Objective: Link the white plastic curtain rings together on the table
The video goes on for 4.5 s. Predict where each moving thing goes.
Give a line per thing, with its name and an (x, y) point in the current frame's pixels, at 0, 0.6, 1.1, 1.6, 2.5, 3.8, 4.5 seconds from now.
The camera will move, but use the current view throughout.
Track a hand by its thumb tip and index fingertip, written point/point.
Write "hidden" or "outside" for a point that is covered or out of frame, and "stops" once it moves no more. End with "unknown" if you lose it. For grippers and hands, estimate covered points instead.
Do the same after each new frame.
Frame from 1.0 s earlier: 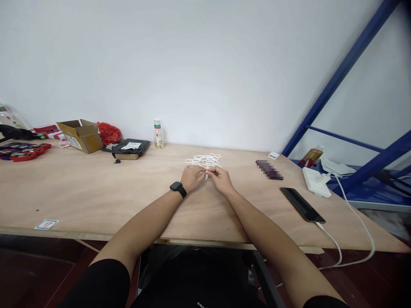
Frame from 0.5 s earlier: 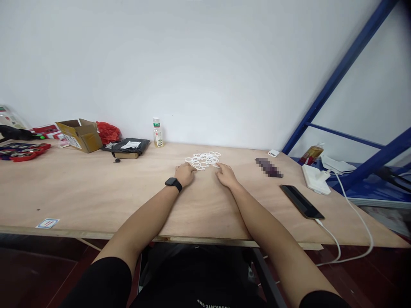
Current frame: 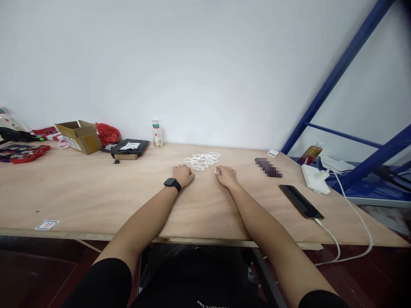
white plastic curtain ring: (216, 171) (207, 176) (207, 178) (203, 174) (204, 171) (212, 168) (206, 170)
left hand: (193, 174)/(190, 176) (205, 172)/(204, 175) (206, 173)/(205, 178) (202, 170)/(202, 172) (190, 172)/(190, 170) (199, 171)/(199, 171) (204, 172)/(206, 169)
right hand: (217, 173)/(216, 168) (206, 171)/(206, 174) (205, 171)/(208, 174) (205, 172)/(204, 171) (208, 172)/(205, 170) (215, 165)/(216, 167) (205, 170)/(206, 165)

